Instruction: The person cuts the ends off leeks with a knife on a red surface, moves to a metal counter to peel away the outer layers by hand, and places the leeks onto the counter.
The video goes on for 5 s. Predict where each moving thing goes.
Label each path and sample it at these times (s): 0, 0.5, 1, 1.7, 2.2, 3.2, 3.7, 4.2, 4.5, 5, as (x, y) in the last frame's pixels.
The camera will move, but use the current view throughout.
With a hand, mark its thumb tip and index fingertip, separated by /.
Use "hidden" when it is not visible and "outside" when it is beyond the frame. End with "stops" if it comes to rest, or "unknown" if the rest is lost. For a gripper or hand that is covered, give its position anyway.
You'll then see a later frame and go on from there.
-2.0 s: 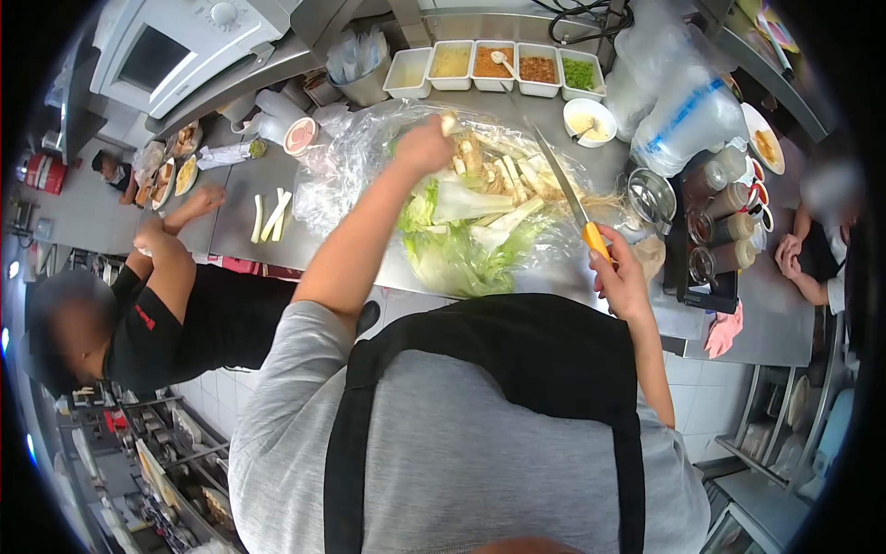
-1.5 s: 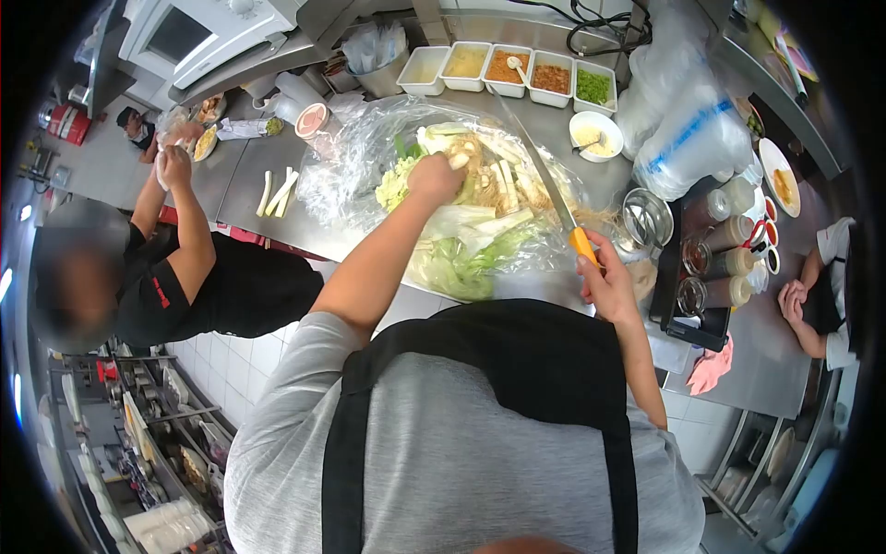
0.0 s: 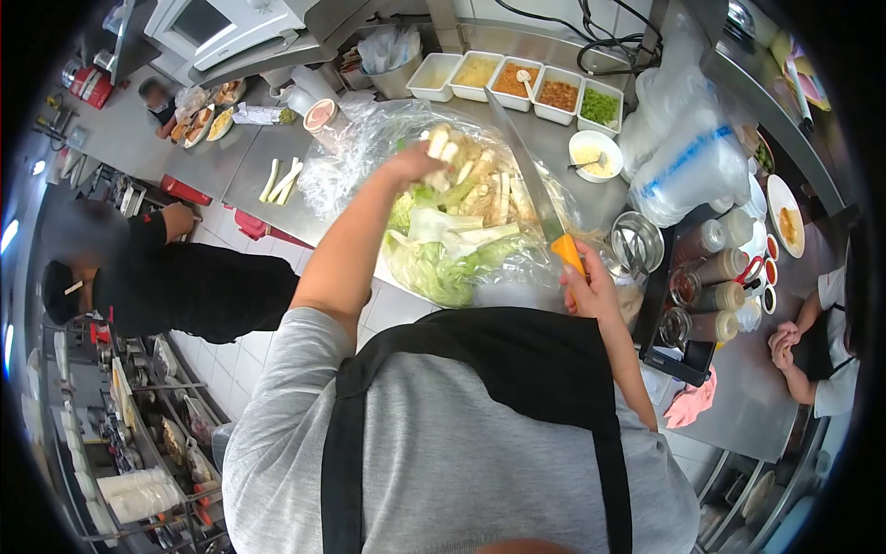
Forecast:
long knife with orange handle: (543, 205) (496, 214) (475, 219) (446, 214) (443, 202) (452, 202) (474, 178) (480, 187) stops
bunch of short white leeks: (439, 148) (424, 153) (421, 163) (421, 161) (421, 158) (425, 155) (428, 158) hidden hidden hidden
trimmed white leek stalk: hidden hidden hidden hidden hidden (427, 163) (430, 162) (398, 162) (404, 171) (414, 186)
left hand: (449, 169)/(443, 153) (425, 176)/(425, 155) (419, 187)/(420, 169) (413, 180)/(414, 159) (419, 178)/(418, 157) (430, 176)/(424, 154) (437, 173)/(436, 157) (402, 151)/(411, 147) (407, 156)/(419, 153) (419, 169)/(439, 163)
right hand: (565, 269)/(568, 243) (523, 277)/(525, 231) (487, 278)/(484, 233) (455, 286)/(457, 237) (445, 268)/(453, 217) (458, 265)/(465, 214) (478, 233)/(476, 195) (411, 200)/(420, 173) (410, 207)/(412, 185) (415, 207)/(417, 204)

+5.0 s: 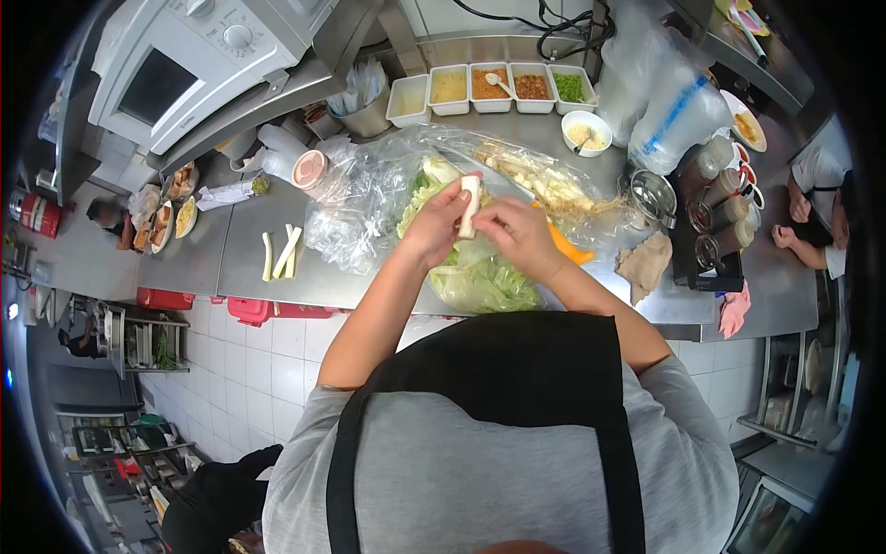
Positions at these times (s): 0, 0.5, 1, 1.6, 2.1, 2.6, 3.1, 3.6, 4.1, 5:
trimmed white leek stalk: (469, 205) (455, 204) (461, 205) (474, 218) (461, 213) (463, 217) (467, 225) (456, 258) (448, 231) (447, 217)
left hand: (467, 187)/(479, 177) (452, 195)/(450, 181) (460, 201)/(442, 181) (475, 214)/(466, 189) (455, 208)/(444, 190) (457, 212)/(450, 196) (462, 218)/(462, 200) (456, 283)/(472, 242) (452, 256)/(449, 206) (445, 222)/(439, 198)
right hand: (484, 224)/(484, 220) (489, 210)/(492, 194) (478, 215)/(475, 219) (487, 219)/(482, 225) (478, 234)/(476, 221) (483, 236)/(484, 233) (480, 240)/(478, 237) (506, 219)/(509, 216) (464, 233)/(470, 233) (453, 231)/(462, 229)

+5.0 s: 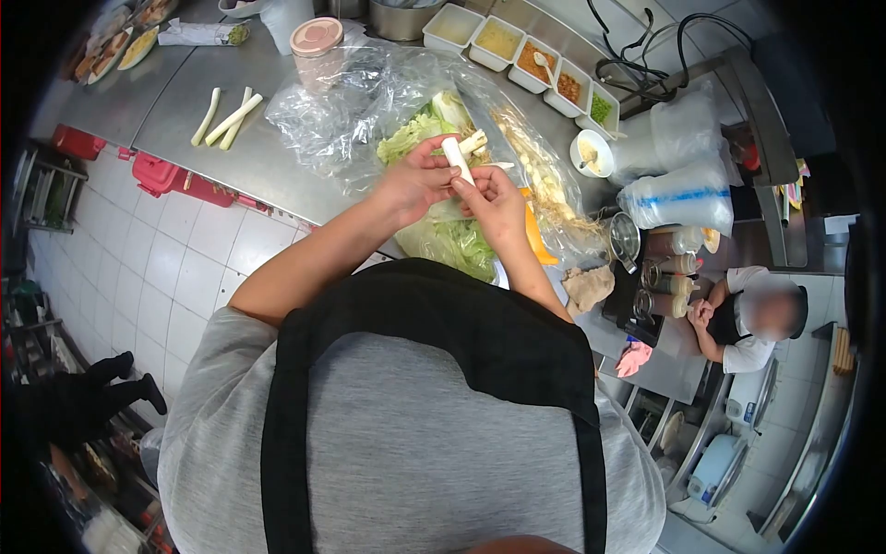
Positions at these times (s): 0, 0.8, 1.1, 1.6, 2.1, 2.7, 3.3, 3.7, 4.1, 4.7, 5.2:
trimmed white leek stalk: (458, 162) (478, 174) (491, 193) (485, 195) (480, 205) (481, 175) (233, 89) (227, 105) (222, 120) stops
trimmed white leek stalk: hidden hidden hidden hidden hidden (467, 146) (467, 146) (463, 148) (469, 117) (469, 138) (467, 160)
left hand: (456, 166)/(457, 138) (481, 177)/(490, 152) (505, 186)/(520, 167) (497, 202)/(499, 166) (491, 219)/(508, 186) (466, 180)/(462, 193) (233, 96)/(227, 90) (231, 79)/(219, 68) (452, 124)/(452, 102) (476, 131)/(459, 125) (458, 131)/(442, 137)
right hand: (460, 179)/(464, 181) (487, 187)/(478, 189) (505, 198)/(494, 200) (500, 204)/(493, 195) (501, 210)/(504, 204) (521, 178)/(520, 169) (519, 166)/(525, 140) (477, 143)/(464, 129) (478, 137)/(480, 126) (477, 150)/(475, 142) (465, 165)/(473, 144)

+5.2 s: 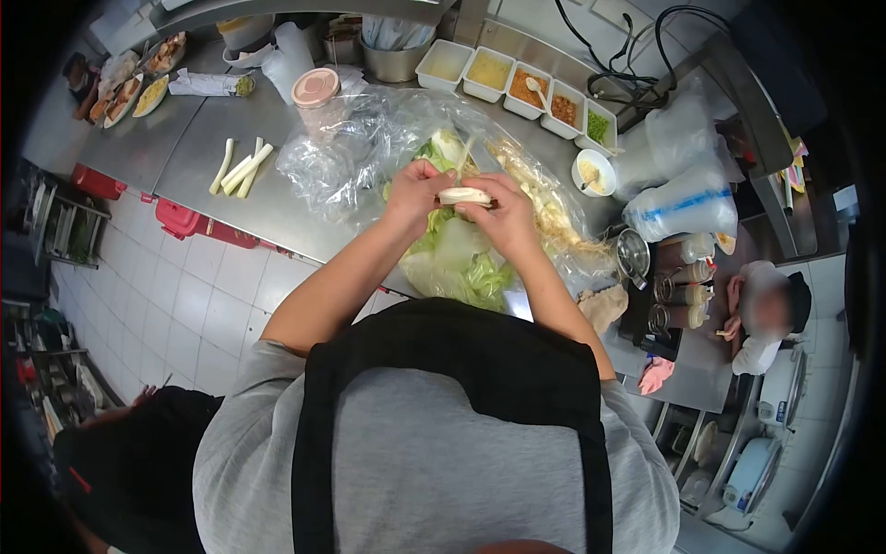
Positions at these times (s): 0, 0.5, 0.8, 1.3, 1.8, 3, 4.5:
trimmed white leek stalk: (465, 197) (463, 193) (467, 206) (461, 210) (454, 198) (458, 198) (428, 236)
left hand: (453, 170)/(439, 178) (453, 186)/(454, 184) (465, 206)/(465, 197) (457, 203)/(453, 203) (463, 208)/(459, 198) (456, 189)/(463, 187) (416, 241)/(413, 227)
right hand: (461, 203)/(466, 182) (469, 203)/(470, 195) (477, 199)/(473, 201) (465, 214)/(469, 205) (476, 209)/(477, 202) (479, 206)/(468, 205) (460, 232)/(459, 217)

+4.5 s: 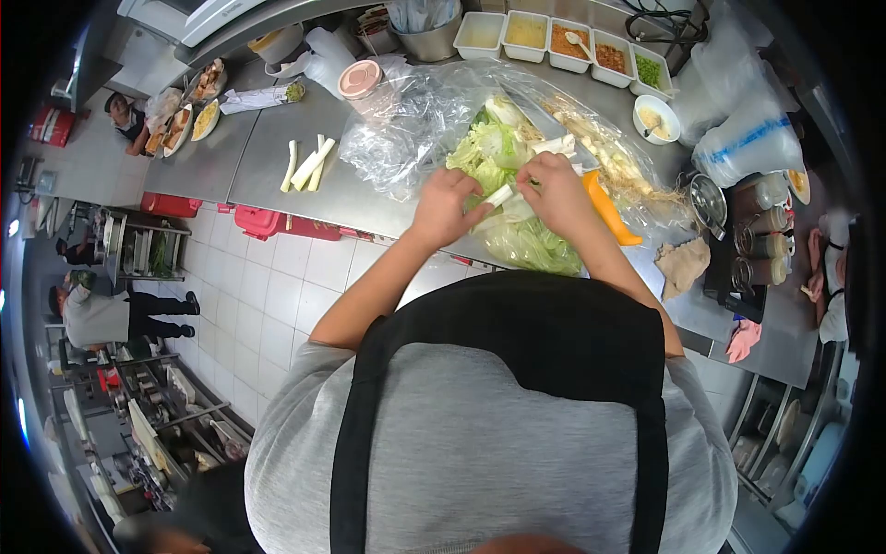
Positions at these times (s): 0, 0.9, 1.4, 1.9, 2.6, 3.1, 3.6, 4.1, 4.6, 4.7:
long knife with orange handle: (572, 152) (575, 155) (602, 146) (636, 166) (605, 150) (615, 148) (598, 161) (559, 177) (561, 172) (579, 173)
trimmed white leek stalk: (496, 199) (300, 157) hidden hidden hidden hidden hidden hidden hidden hidden
bunch of leeks with roots: hidden hidden hidden hidden (551, 143) (564, 127) (534, 112) (502, 153) (541, 184) (525, 170)
left hand: (482, 205)/(477, 191) (320, 170)/(286, 149) (387, 104)/(370, 72) (558, 154)/(565, 128) (556, 148)/(533, 142) (567, 152)/(544, 123) (524, 139)/(523, 106) (502, 154)/(500, 143) (543, 197)/(527, 165) (528, 182)/(517, 153)
right hand: (523, 191)/(520, 176) (597, 228)/(603, 202) (645, 218)/(640, 175) (626, 241)/(630, 226) (614, 220)/(617, 210) (625, 222)/(628, 210) (624, 233)/(628, 222) (591, 242)/(600, 227) (586, 241)/(592, 232) (598, 239)/(604, 226)

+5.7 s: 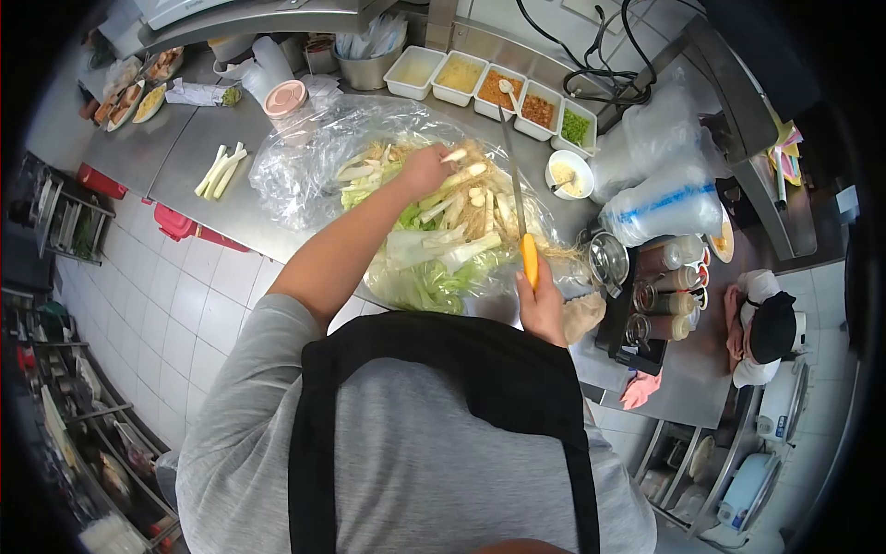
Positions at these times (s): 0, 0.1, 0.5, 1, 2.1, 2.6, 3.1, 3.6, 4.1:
long knife with orange handle: (521, 211) (519, 209) (526, 215) (524, 203) (545, 135) (541, 134) (541, 138) (512, 206) (500, 217)
bunch of leeks with roots: (458, 165) (461, 162) (463, 166) (445, 158) (472, 197) (486, 195) (477, 187) (476, 169) (465, 186)
left hand: (459, 170)/(446, 160) (465, 176)/(450, 159) (459, 187)/(461, 171) (433, 181)/(436, 153) (462, 218)/(464, 187) (490, 197)/(475, 176) (468, 204)/(466, 173) (452, 182)/(460, 157) (446, 198)/(453, 182)
right hand: (522, 274)/(537, 252) (520, 274)/(535, 251) (524, 279)/(537, 258) (522, 266)/(540, 235) (526, 211)/(539, 193) (527, 206)/(541, 190) (521, 205)/(533, 197) (509, 270)/(524, 250) (500, 277)/(517, 254)

